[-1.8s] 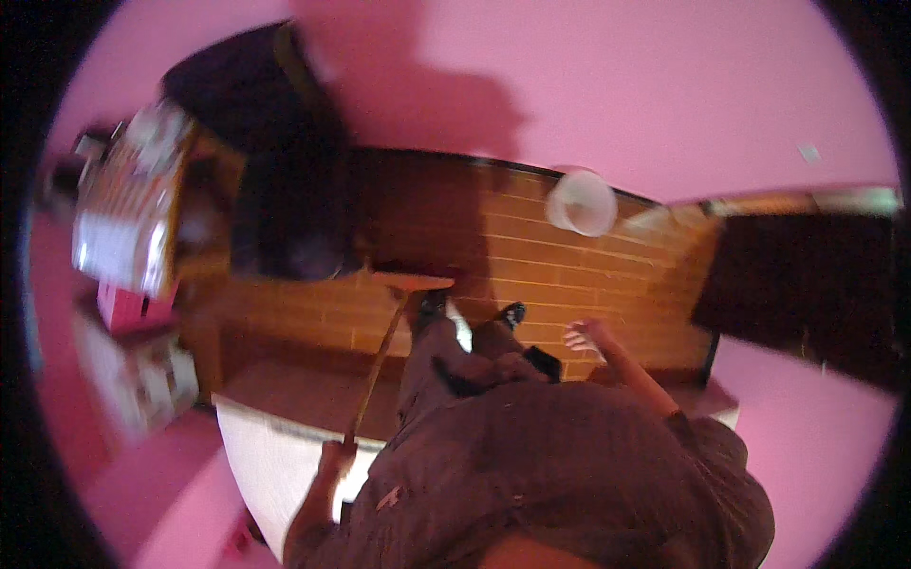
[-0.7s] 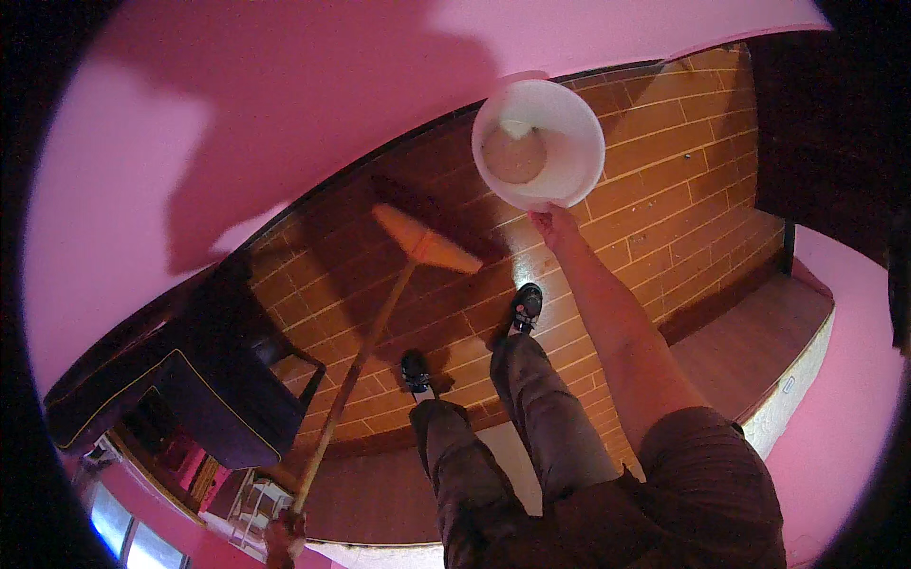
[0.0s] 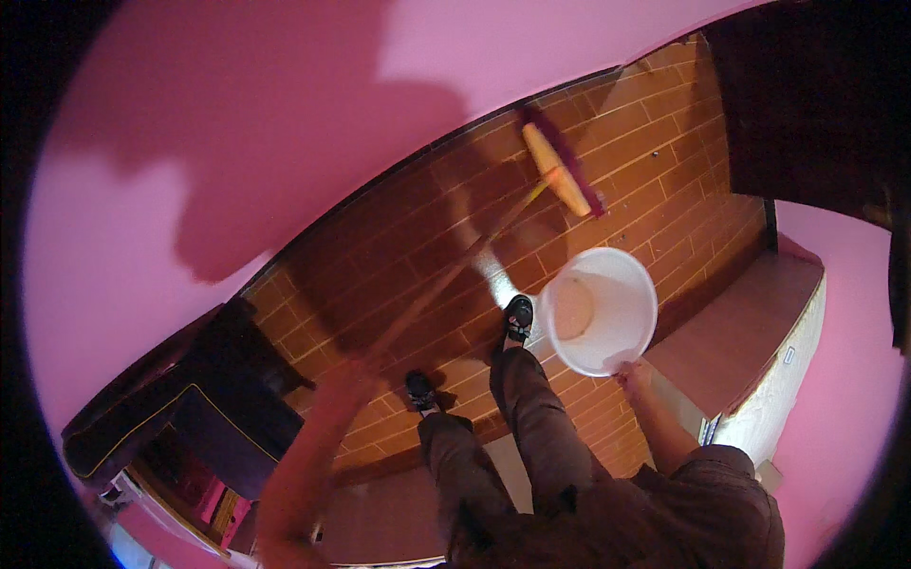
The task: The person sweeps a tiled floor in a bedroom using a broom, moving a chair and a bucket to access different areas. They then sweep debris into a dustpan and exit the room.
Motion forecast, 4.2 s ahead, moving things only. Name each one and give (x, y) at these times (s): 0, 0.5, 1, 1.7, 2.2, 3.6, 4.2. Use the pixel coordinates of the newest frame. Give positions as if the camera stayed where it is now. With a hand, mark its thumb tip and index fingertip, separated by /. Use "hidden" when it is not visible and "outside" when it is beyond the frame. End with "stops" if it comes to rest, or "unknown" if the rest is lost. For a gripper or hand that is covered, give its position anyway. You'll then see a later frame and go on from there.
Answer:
broom with orange head and red bristles: (498, 230) (501, 229) (586, 188) (645, 144) (647, 126) (697, 342) (790, 159)
white plastic waste bucket: (598, 312) (456, 299) (473, 232) (540, 209) (540, 209) hidden hidden
left hand: (378, 371)/(374, 358) (341, 427)/(321, 423) (502, 281)/(481, 275) (547, 214)/(517, 213) (546, 182)/(518, 179) (697, 270)/(679, 235) (810, 84)/(801, 68)
right hand: (622, 363)/(619, 361) (487, 332)/(487, 330) (450, 288)/(450, 288) (608, 403)/(604, 404) (612, 425)/(604, 417) (569, 526)/(566, 519) (641, 499)/(627, 488)

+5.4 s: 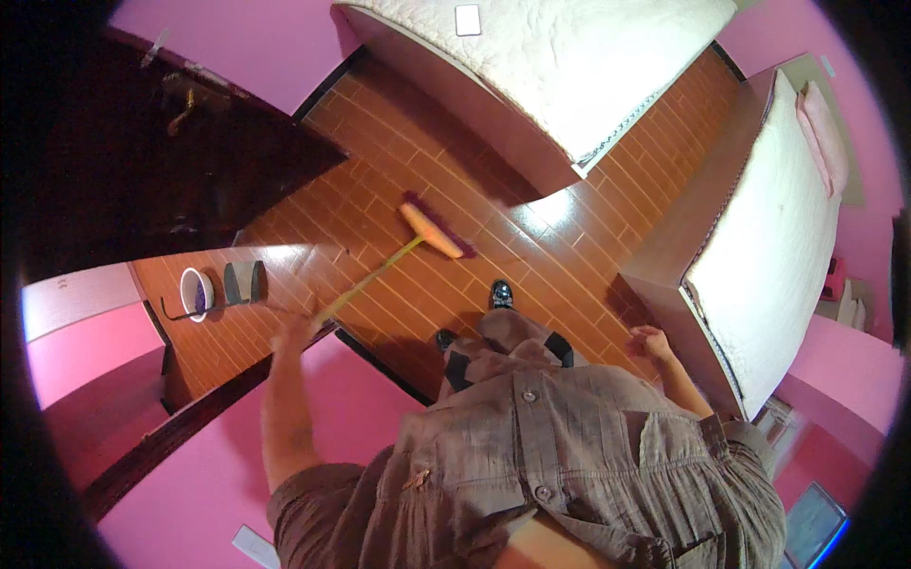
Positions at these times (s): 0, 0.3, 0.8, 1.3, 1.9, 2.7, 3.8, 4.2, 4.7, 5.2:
broom with orange head and red bristles: (382, 269) (309, 281) (431, 222) (352, 194) (265, 249) (331, 178) (275, 221) (305, 181) (280, 80) (265, 50)
dark wooden door with brass handle: (157, 164) (157, 164) (157, 164) (157, 164) (157, 164) (157, 164) (116, 162) (104, 279) (159, 299) (159, 299)
left hand: (320, 319)/(302, 322) (262, 336)/(249, 340) (354, 252)/(344, 250) (286, 223)/(280, 219) (219, 307)/(212, 319) (276, 235)/(267, 242) (249, 313)/(245, 329) (287, 232)/(278, 244) (250, 123)/(256, 128) (215, 67)/(222, 62)
right hand: (634, 331)/(632, 331) (634, 331)/(631, 331) (601, 310)/(596, 309) (535, 322)/(532, 322) (521, 252)/(518, 254) outside (135, 63)/(140, 52) (186, 80)/(168, 93) (302, 103)/(285, 106) (286, 88)/(286, 84)

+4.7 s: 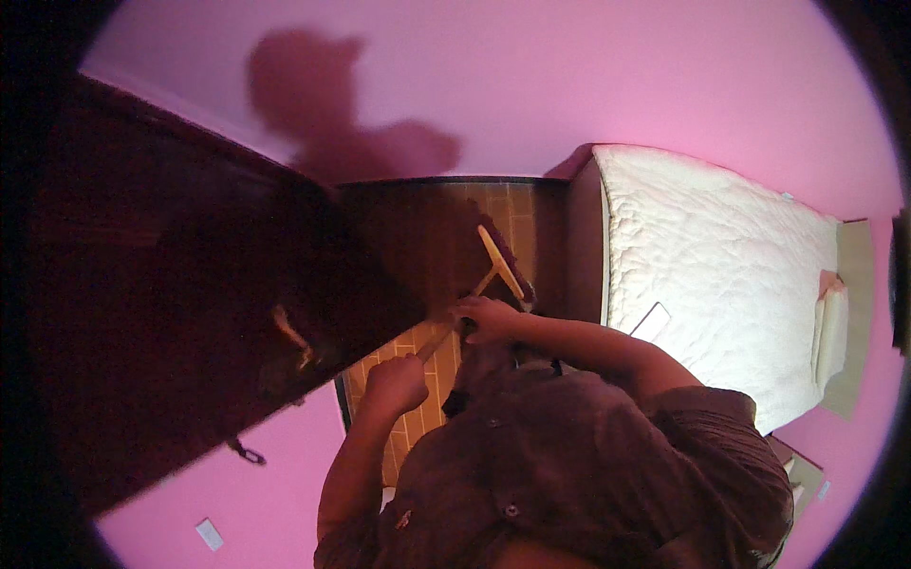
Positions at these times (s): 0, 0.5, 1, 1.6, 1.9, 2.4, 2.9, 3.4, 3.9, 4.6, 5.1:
broom with orange head and red bristles: (474, 294) (493, 213) (492, 179) (396, 190) (443, 200) (346, 213) (318, 234) (299, 234) (276, 223) (280, 246) (287, 279)
left hand: (412, 377)/(412, 364) (424, 223)/(437, 217) (425, 159)/(435, 160) (325, 217)/(331, 214) (371, 212)/(377, 207) (289, 252)/(295, 247) (268, 276)/(273, 273) (255, 278)/(260, 272) (228, 269)/(232, 267) (241, 293)/(245, 289) (244, 338)/(249, 333)
right hand: (470, 337)/(455, 312) (473, 249)/(477, 237) (471, 210)/(475, 201) (389, 238)/(389, 232) (446, 241)/(448, 236) (361, 255)/(361, 250) (342, 274)/(338, 270) (328, 266)/(325, 261) (297, 252)/(297, 249) (309, 270)/(307, 267) (325, 314)/(323, 311)

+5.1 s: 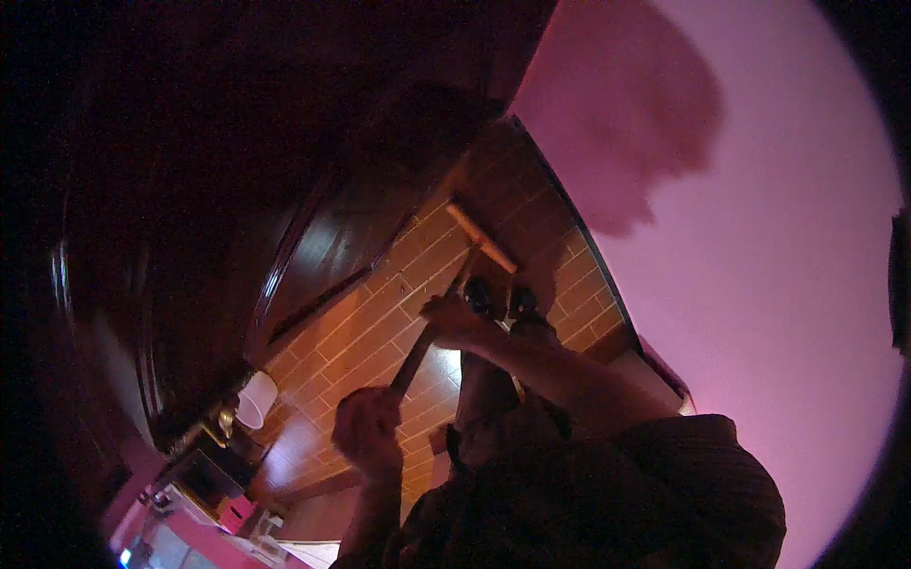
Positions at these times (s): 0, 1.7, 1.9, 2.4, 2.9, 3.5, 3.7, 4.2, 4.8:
broom with orange head and red bristles: (455, 284) (455, 319) (426, 348) (424, 390) (424, 379) (390, 438) (398, 458) (446, 434) (443, 379)
dark wooden door with brass handle: (249, 164) (249, 164) (249, 164) (249, 164) (249, 164) (249, 164) (249, 164) (303, 1) (305, 5)
left hand: (366, 402)/(381, 399) (406, 419)/(413, 407) (381, 450)/(385, 436) (387, 495)/(392, 485) (377, 465)/(378, 455) (395, 532)/(390, 524) (438, 528)/(432, 519) (503, 497)/(499, 489) (459, 427)/(456, 419)
right hand: (435, 332)/(434, 323) (457, 331)/(462, 321) (436, 362)/(435, 354) (443, 395)/(440, 389) (432, 379)/(433, 374) (412, 446)/(410, 445) (404, 474)/(392, 470) (225, 389)/(209, 354) (211, 385)/(204, 341)

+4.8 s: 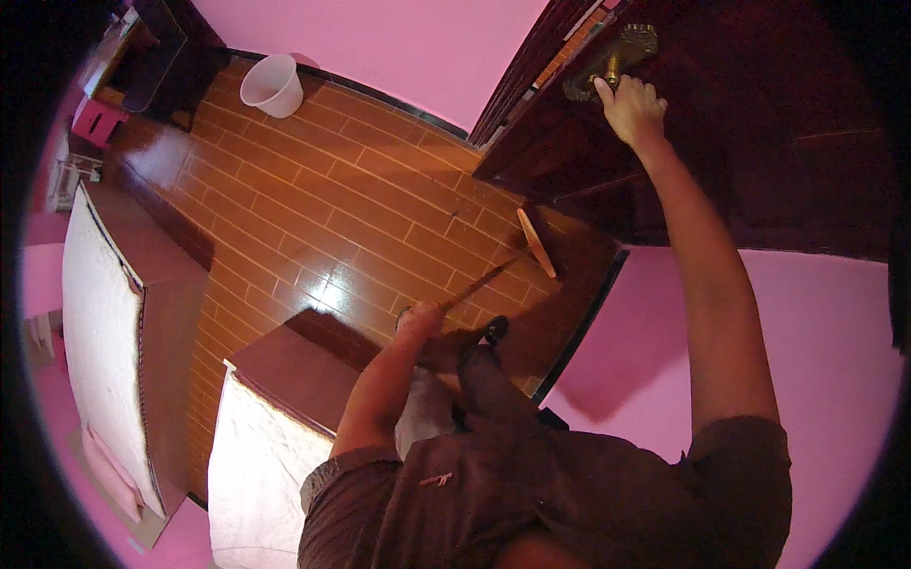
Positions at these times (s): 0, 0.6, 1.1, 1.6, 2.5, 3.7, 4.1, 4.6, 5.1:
broom with orange head and red bristles: (487, 277) (419, 266) (409, 314) (407, 287) (387, 271) (342, 293) (374, 265) (388, 272) (451, 229)
dark wooden door with brass handle: (712, 131) (710, 130) (712, 125) (724, 156) (722, 151) (701, 203) (714, 281) (712, 317) (719, 317)
left hand: (437, 318)/(434, 312) (370, 347)/(366, 343) (375, 425)/(370, 423) (373, 392)/(368, 392) (348, 360)/(340, 358) (291, 391)/(289, 388) (320, 341)/(315, 342) (325, 351)/(319, 347) (402, 292)/(396, 290)
right hand: (600, 82)/(625, 88) (599, 79)/(624, 82) (605, 97)/(629, 100) (609, 165)/(632, 159) (612, 147)/(635, 147) (631, 235)/(651, 221) (632, 333)/(646, 327) (630, 376)/(643, 369) (634, 409)/(641, 403)

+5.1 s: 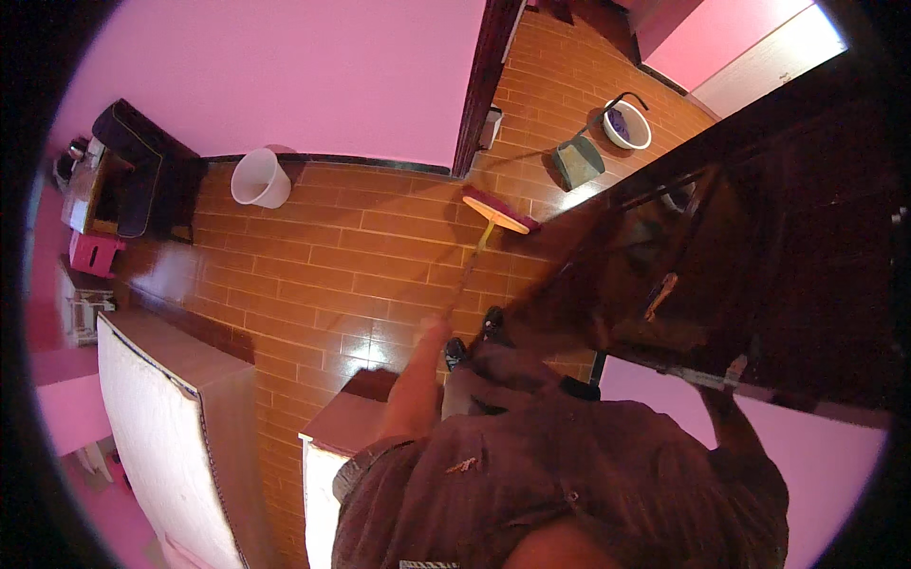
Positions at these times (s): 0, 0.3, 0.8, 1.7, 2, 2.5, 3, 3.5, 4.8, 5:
broom with orange head and red bristles: (473, 259) (440, 288) (443, 246) (405, 218) (419, 228) (436, 216) (476, 232) (499, 209) (481, 214) (483, 212)
dark wooden door with brass handle: (726, 256) (732, 276) (717, 277) stops
left hand: (448, 325)/(441, 325) (390, 370)/(381, 374) (381, 307)/(376, 310) (341, 265)/(334, 266) (336, 280)/(333, 282) (367, 273)/(360, 277) (406, 293)/(399, 294) (429, 271)/(418, 273) (403, 269)/(391, 268) (406, 261)/(394, 258)
right hand: (674, 359)/(679, 352) (589, 345)/(591, 339) (520, 329)/(522, 327) (582, 374)/(579, 380) (583, 391)/(577, 395) (589, 373)/(580, 379) (587, 344)/(579, 346) (602, 274)/(595, 279) (649, 118)/(641, 116) (649, 118)/(643, 114)

